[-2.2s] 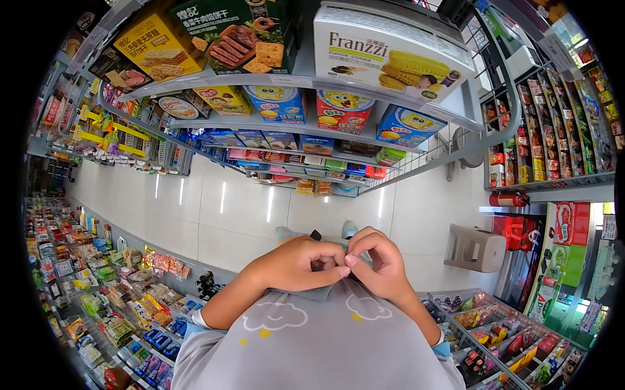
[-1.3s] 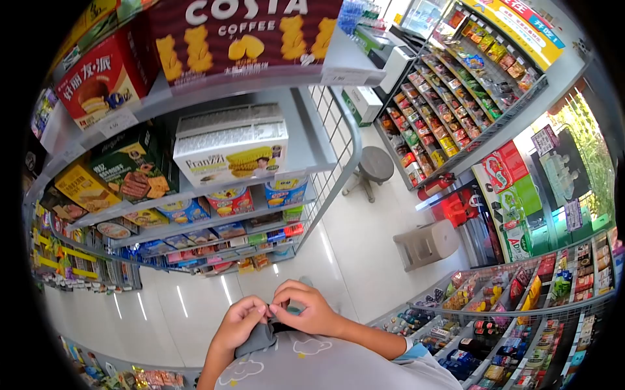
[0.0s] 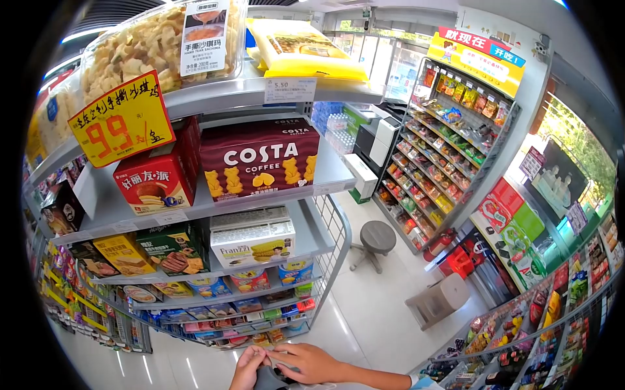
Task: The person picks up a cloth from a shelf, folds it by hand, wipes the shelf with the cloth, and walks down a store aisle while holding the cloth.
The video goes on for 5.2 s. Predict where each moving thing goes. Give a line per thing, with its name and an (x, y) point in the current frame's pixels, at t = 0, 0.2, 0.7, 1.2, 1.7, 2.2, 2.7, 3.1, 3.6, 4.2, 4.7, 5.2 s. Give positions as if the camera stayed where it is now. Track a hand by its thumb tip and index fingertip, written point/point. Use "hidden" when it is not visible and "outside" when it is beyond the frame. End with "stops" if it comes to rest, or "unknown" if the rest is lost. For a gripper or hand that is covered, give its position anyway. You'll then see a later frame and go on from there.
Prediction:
gray and purple cleaning cloth: (270, 378) (270, 378) (272, 382) (274, 384) (274, 384) (274, 383) (329, 337) (419, 192) (326, 141) hidden hidden hidden
left hand: (261, 350)/(266, 356) (262, 351)/(267, 356) (259, 354)/(264, 356) (261, 356)/(264, 358) (263, 358)/(268, 357) (264, 357)/(267, 353) (313, 314)/(301, 308) (389, 220)/(387, 193) (371, 193)/(360, 164) (361, 191)/(354, 171) (357, 188)/(353, 171) (359, 193)/(357, 173)
right hand: (282, 367)/(268, 352) (282, 368)/(269, 354) (283, 372)/(268, 358) (284, 374)/(269, 360) (285, 374)/(271, 361) (285, 372)/(271, 353) (322, 346)/(314, 330) (422, 198)/(422, 180) (336, 155)/(315, 135) (291, 120)/(281, 114) (281, 106)/(272, 98) (281, 112)/(271, 103)

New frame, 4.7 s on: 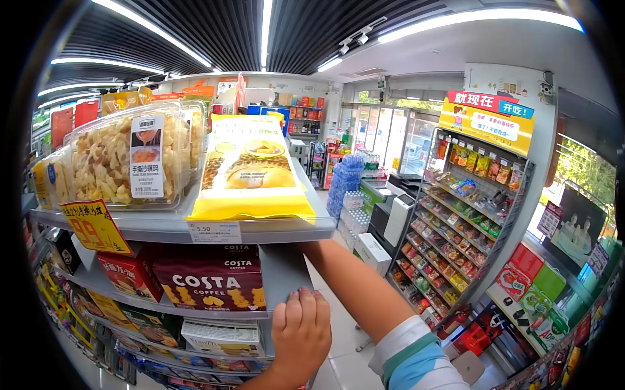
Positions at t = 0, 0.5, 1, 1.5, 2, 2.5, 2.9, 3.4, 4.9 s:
left hand: (319, 312)/(315, 296) (319, 319)/(317, 300) (320, 324)/(322, 302) (321, 322)/(321, 301) (325, 313)/(321, 302) (324, 308)/(322, 300) (327, 309)/(322, 300) (330, 306)/(323, 302) (330, 303)/(325, 301)
right hand: (256, 211)/(248, 201) (255, 218)/(245, 207) (256, 233)/(259, 218) (257, 237)/(262, 220) (253, 223)/(249, 210) (252, 222)/(246, 208) (260, 218)/(252, 209) (262, 223)/(256, 211) (265, 221)/(266, 218)

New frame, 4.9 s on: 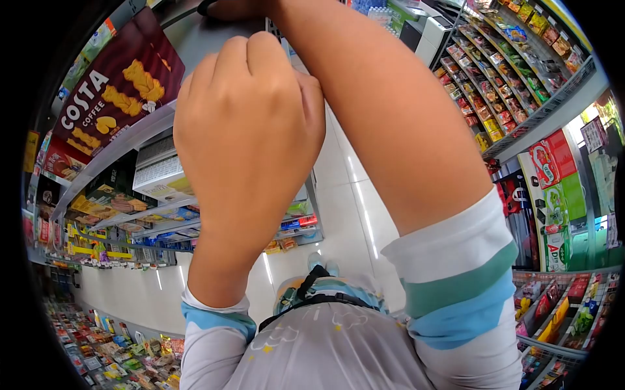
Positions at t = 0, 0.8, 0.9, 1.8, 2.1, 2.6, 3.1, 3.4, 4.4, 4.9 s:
gray and purple cleaning cloth: (207, 7) (210, 8) (211, 9) (210, 11) (210, 15) (194, 27) (205, 21) (215, 17) (371, 250) (307, 280)
left hand: (283, 68)/(269, 65) (281, 63)/(262, 39) (278, 63)/(258, 38) (274, 71)/(252, 52) (275, 68)/(252, 57) (283, 63)/(254, 51) (285, 59)/(255, 47) (287, 58)/(258, 46) (359, 256)/(349, 238) (291, 306)/(278, 294)
right hand: (210, 1)/(221, 2) (209, 10)/(224, 0) (208, 10)/(223, 0) (205, 10)/(218, 1) (210, 19)/(217, 8) (195, 29)/(196, 16) (193, 23)/(185, 17) (238, 21)/(217, 10) (377, 247)/(368, 234) (331, 276)/(326, 260)

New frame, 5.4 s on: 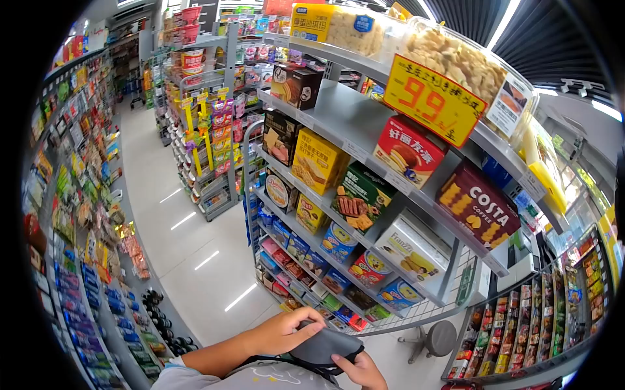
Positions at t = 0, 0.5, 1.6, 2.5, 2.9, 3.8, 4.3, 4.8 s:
gray and purple cleaning cloth: (327, 347) (261, 304) (263, 303) (250, 153) (251, 151) (293, 192) (332, 234) (373, 274)
left hand: (319, 329)/(322, 324) (242, 304)/(252, 298) (248, 284)/(262, 283) (251, 153)/(246, 141) (254, 151)/(250, 144) (297, 195)/(294, 182) (335, 242)/(335, 223) (369, 280)/(374, 265)
right hand: (332, 356)/(334, 341) (252, 319)/(269, 308) (275, 321)/(274, 302) (269, 248)/(261, 245) (265, 246)/(257, 243) (297, 269)/(283, 268) (321, 288)/(307, 284) (348, 314)/(334, 308)

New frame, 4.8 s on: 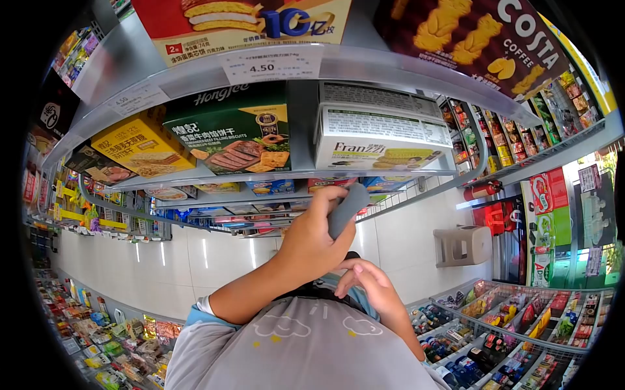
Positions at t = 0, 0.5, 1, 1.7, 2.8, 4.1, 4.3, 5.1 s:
gray and purple cleaning cloth: (347, 210) (326, 257) (183, 263) (160, 223) (258, 225) (417, 233) (409, 221) (326, 211)
left hand: (350, 222)/(340, 196) (308, 263)/(306, 245) (184, 259)/(185, 261) (159, 224)/(151, 220) (256, 221)/(249, 210) (351, 297)/(344, 283) (352, 314)/(345, 302) (334, 335)/(338, 315)
right hand: (357, 266)/(336, 268) (335, 265)/(336, 247) (234, 277)/(235, 268) (233, 282)/(233, 277) (353, 263)/(342, 265) (411, 238)/(414, 232) (403, 223)/(407, 214) (321, 223)/(328, 203)

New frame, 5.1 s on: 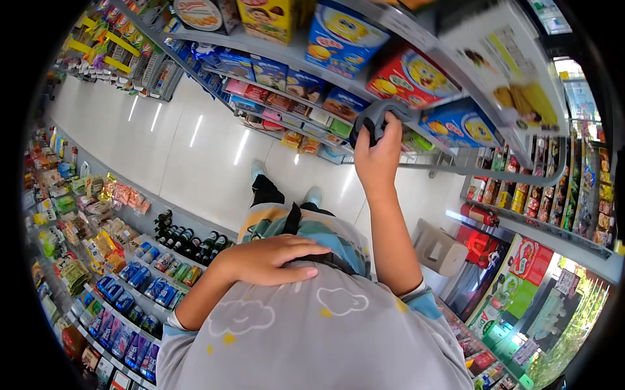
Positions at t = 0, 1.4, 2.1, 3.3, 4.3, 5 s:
gray and purple cleaning cloth: (379, 119) (180, 113) (180, 122) (174, 133) (173, 127) (176, 128)
left hand: (314, 276)/(326, 251) (173, 128)/(184, 117) (171, 134)/(175, 129) (159, 123)/(172, 117) (155, 134)/(170, 122) (162, 127)/(179, 127)
right hand: (364, 129)/(386, 111) (178, 118)/(185, 115) (180, 125)/(188, 126) (174, 134)/(190, 128) (188, 132)/(193, 128) (180, 125)/(187, 128)

